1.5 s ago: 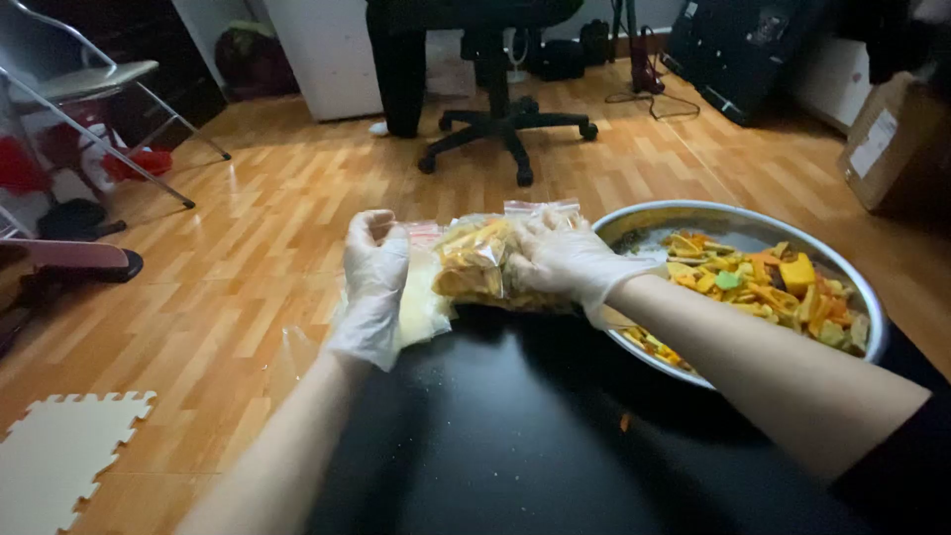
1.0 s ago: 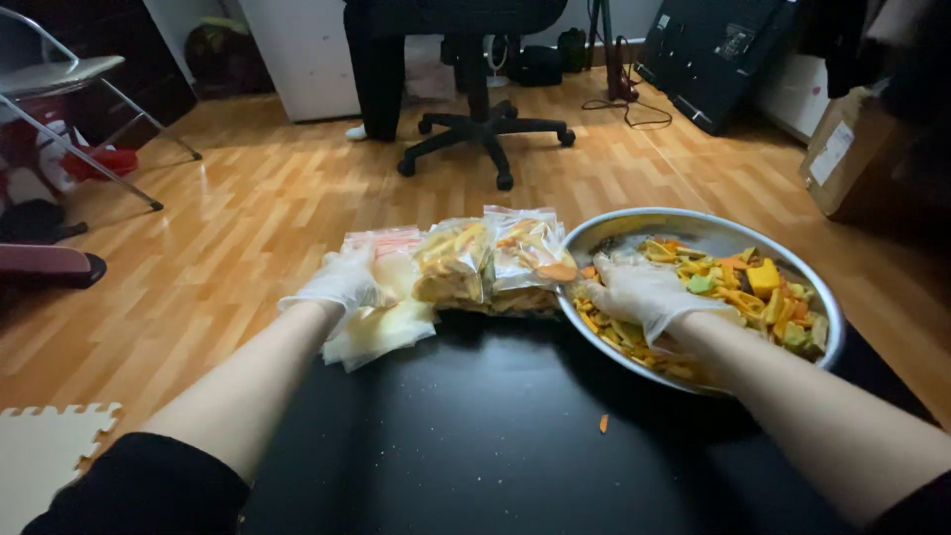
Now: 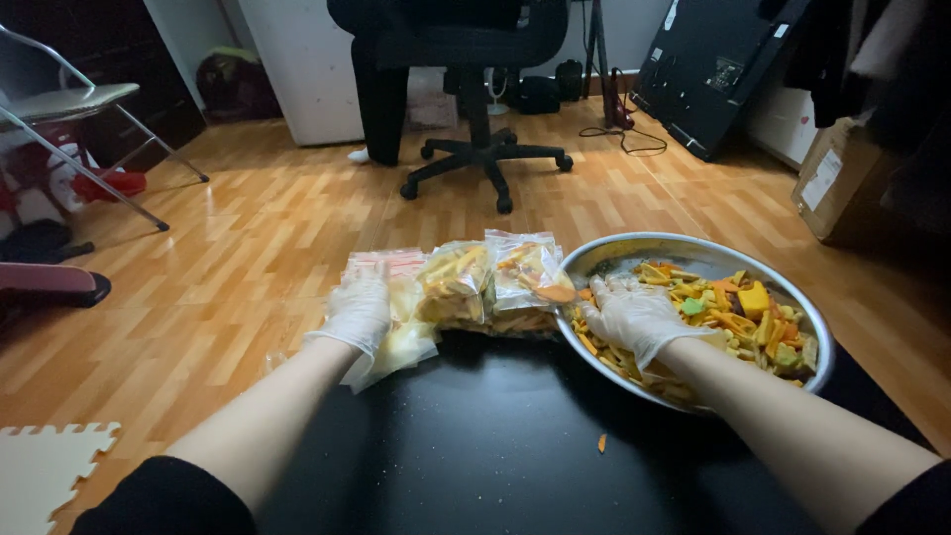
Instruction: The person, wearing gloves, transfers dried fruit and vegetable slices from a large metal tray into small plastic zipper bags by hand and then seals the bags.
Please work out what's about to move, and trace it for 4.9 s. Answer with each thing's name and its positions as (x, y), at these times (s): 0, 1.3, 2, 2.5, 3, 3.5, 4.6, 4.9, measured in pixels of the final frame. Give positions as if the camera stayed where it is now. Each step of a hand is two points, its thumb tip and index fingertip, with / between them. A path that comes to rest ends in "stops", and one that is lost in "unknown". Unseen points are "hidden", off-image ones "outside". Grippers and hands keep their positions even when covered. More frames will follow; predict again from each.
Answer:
clear zipper bag with red seal: (371, 315) (357, 319) (311, 316) (472, 363) (534, 370) (543, 370) (516, 369) (519, 373)
left hand: (390, 308)/(384, 267) (385, 310)/(384, 301) (348, 288)/(348, 282) (486, 362)/(479, 360) (537, 312)/(539, 331) (562, 333)/(550, 337) (556, 343)/(556, 348) (575, 339)/(573, 344)
right hand: (580, 300)/(594, 279) (579, 299)/(595, 279) (580, 300)/(595, 278) (536, 346)/(527, 333) (554, 329)/(555, 324) (553, 312)/(554, 323) (552, 290)/(548, 337) (564, 289)/(532, 334)

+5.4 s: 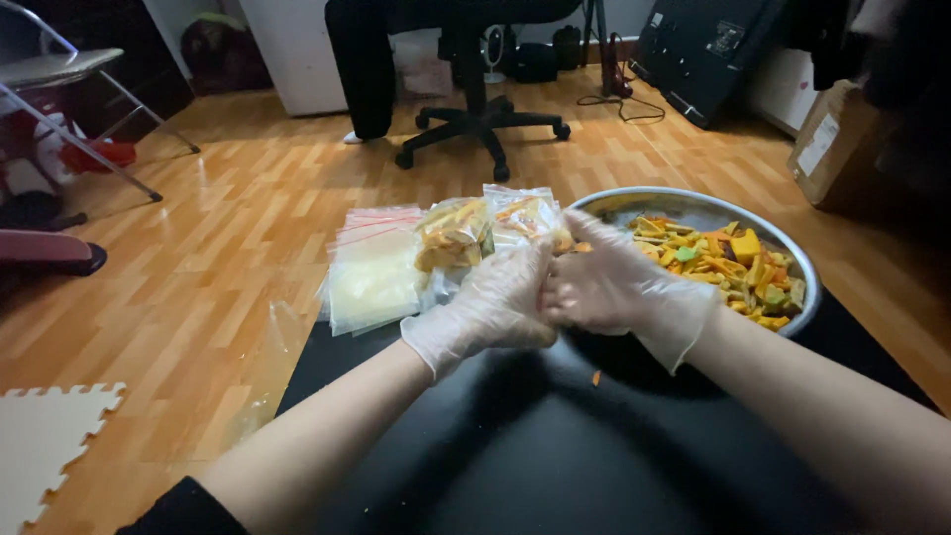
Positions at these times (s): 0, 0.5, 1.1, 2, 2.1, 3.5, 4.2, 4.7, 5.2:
clear zipper bag with red seal: (532, 305) (528, 303) (531, 319) (537, 323) (535, 322) (553, 327) (538, 308) (523, 296) (532, 314)
left hand: (556, 346)/(566, 244) (576, 281)/(553, 267) (573, 224)/(580, 255) (592, 324)/(579, 280) (595, 321)/(581, 277) (628, 311)/(594, 282) (605, 295)/(584, 269) (598, 285)/(571, 242) (574, 285)/(560, 250)
right hand: (569, 218)/(532, 266) (569, 216)/(518, 269) (637, 261)/(642, 249) (633, 272)/(631, 257) (634, 271)/(631, 257) (633, 260)/(628, 249) (594, 253)/(599, 239) (587, 278)/(591, 273) (603, 243)/(597, 238)

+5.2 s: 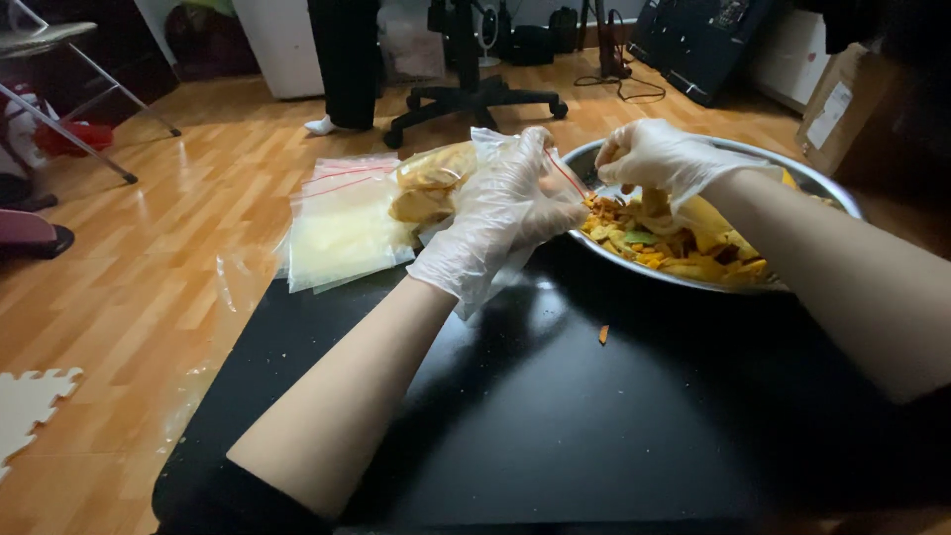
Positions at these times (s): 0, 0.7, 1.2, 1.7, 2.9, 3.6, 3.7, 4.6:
clear zipper bag with red seal: (520, 245) (539, 194) (536, 187) (534, 206) (529, 236) (524, 245) (520, 247) (516, 251)
handful of pale dried slices: hidden (624, 142) (636, 95) (584, 131) hidden hidden hidden hidden
left hand: (569, 206)/(553, 169) (594, 175)/(576, 128) (586, 183)/(575, 135) (599, 175)/(583, 116) (588, 178)/(557, 152) (586, 190)/(556, 137) (569, 170)/(550, 144) (576, 198)/(553, 148)
right hand: (603, 175)/(596, 172) (602, 152)/(602, 141) (615, 119)/(618, 113) (568, 123)/(557, 118) (607, 177)/(610, 172) (596, 132)/(603, 143) (592, 180)/(605, 180) (570, 132)/(572, 127)

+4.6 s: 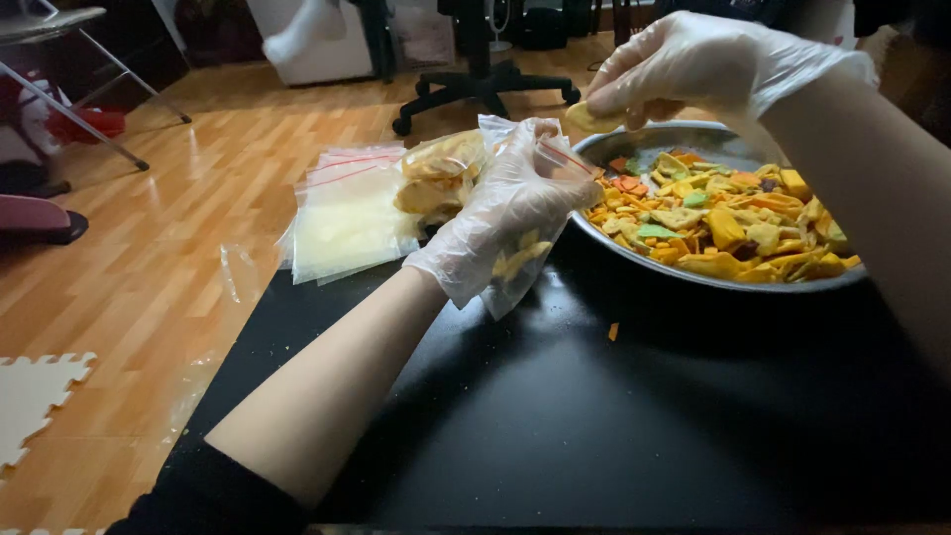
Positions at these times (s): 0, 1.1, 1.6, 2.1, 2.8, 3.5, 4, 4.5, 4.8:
clear zipper bag with red seal: (528, 242) (530, 247) (532, 243) (532, 241) (533, 240) (529, 242) (530, 243) (511, 251) (491, 261)
orange dried slices: (627, 184) (627, 184) (627, 184) (627, 184) (611, 165) (596, 147) (568, 154) (523, 247) (502, 263)
left hand: (591, 186)/(567, 134) (592, 197)/(575, 141) (607, 194)/(566, 134) (597, 187)/(576, 139) (610, 190)/(570, 138) (597, 191)/(567, 135) (592, 187)/(570, 135) (593, 183)/(563, 179) (569, 198)/(558, 207)
right hand: (586, 117)/(588, 111) (568, 123)/(574, 134) (619, 206)/(610, 200) (588, 94)/(590, 115) (582, 205)/(598, 203) (605, 114)/(601, 121) (568, 117)/(566, 126) (596, 205)/(593, 183) (602, 202)/(604, 190)

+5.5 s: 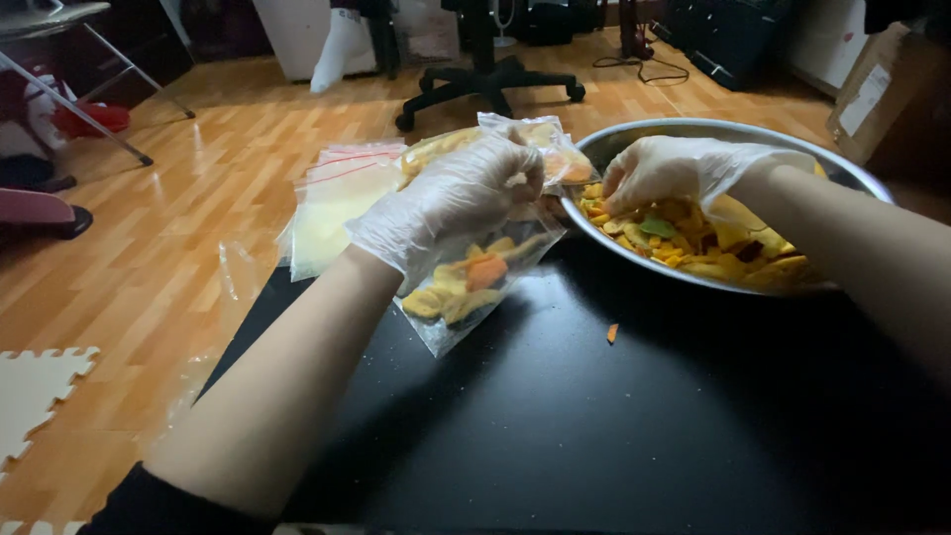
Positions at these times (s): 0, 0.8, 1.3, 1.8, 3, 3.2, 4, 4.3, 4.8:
clear zipper bag with red seal: (478, 267) (501, 264) (481, 237) (504, 221) (544, 225) stops
orange dried slices: (484, 272) (501, 264) (485, 247) (489, 243) (530, 248) stops
left hand: (537, 209)/(533, 191) (564, 189)/(556, 181) (540, 132)/(547, 152) (529, 118)/(532, 140) (567, 133)/(573, 135) (567, 136)/(573, 135) (586, 130)/(583, 134) (572, 128)/(578, 129) (578, 130)/(573, 136)
right hand: (607, 216)/(607, 201) (601, 143)/(601, 148) (637, 214)/(623, 204) (623, 213)/(634, 196) (673, 201)/(697, 176) (674, 199)/(671, 188) (594, 107)/(584, 104) (655, 161)/(650, 152) (645, 212)/(646, 207)

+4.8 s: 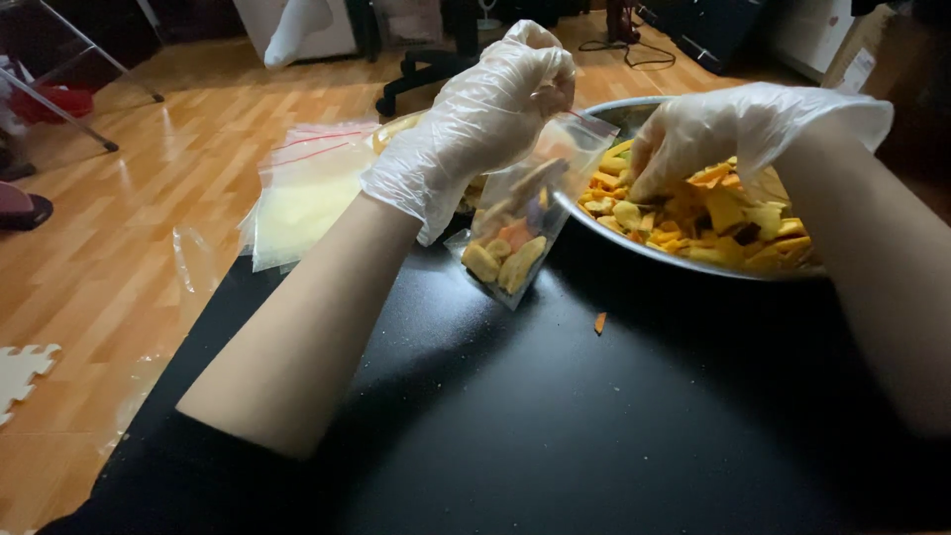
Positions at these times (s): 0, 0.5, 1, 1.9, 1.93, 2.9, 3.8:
orange dried slices: (514, 235) (515, 237) (513, 235) (511, 240) (510, 240) (498, 248) (502, 242)
dark green dried vegetable piece: hidden hidden hidden (593, 91) (557, 143) (536, 209) (535, 213)
right hand: (638, 194)/(638, 189) (603, 90)/(606, 89) (634, 186)/(616, 183) (592, 61)/(601, 70) (580, 71)/(589, 83) (650, 153)/(630, 134) (605, 199)/(600, 181)

